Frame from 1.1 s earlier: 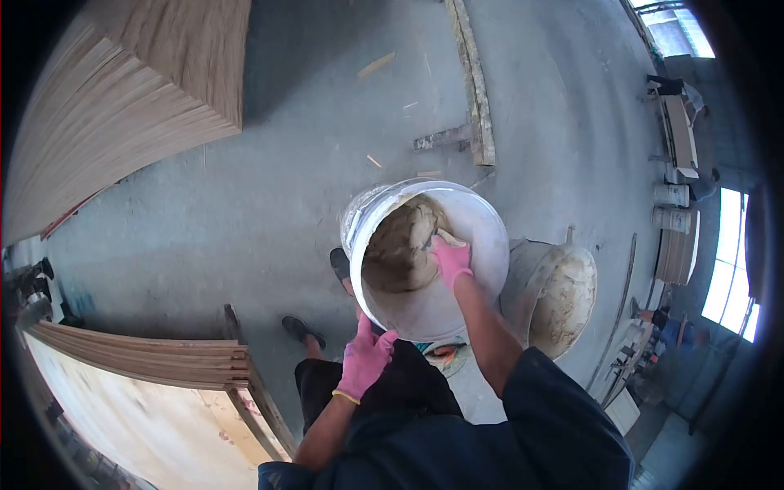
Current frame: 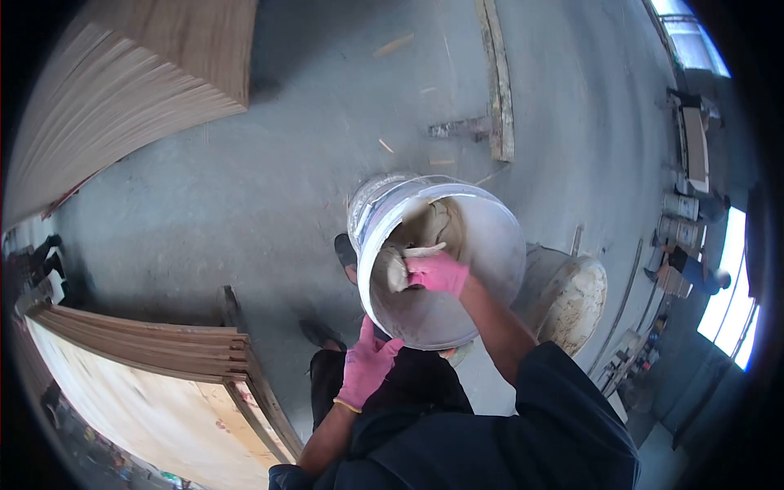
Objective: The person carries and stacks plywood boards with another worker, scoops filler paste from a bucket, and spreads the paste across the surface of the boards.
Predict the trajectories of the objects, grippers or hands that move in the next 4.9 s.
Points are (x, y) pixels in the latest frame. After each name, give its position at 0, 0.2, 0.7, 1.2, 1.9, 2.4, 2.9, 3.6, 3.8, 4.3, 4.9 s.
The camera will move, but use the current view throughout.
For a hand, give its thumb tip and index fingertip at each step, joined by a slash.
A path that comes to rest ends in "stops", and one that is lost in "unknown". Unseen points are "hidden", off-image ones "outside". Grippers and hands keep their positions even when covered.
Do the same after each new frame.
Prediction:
scraper loaded with filler paste: (402, 263) (410, 288) outside outside outside outside outside outside outside outside outside
left hand: (400, 341)/(380, 316) (362, 353)/(347, 334) outside outside outside (249, 489)/(233, 488) (246, 489)/(236, 489) (226, 489)/(216, 488) (225, 487)/(216, 486) (194, 476)/(184, 474) (184, 470)/(174, 467)
right hand: (405, 284)/(394, 272) (419, 305)/(406, 296) outside outside outside outside/(277, 487) outside outside outside outside outside

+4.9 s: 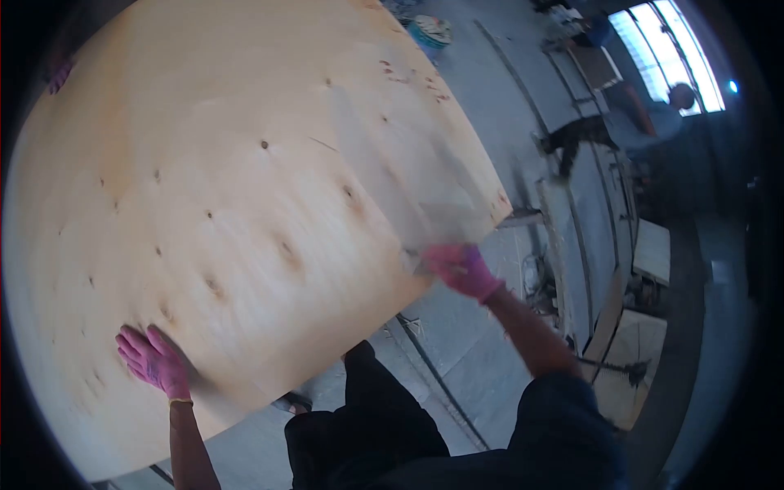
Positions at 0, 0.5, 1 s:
scraper loaded with filler paste: (419, 260) (190, 180) (126, 234)
left hand: (148, 328)/(121, 328) (84, 326)/(65, 330) (87, 330)/(68, 333)
right hand: (430, 269)/(422, 258) (197, 195)/(203, 165) (122, 234)/(130, 216)

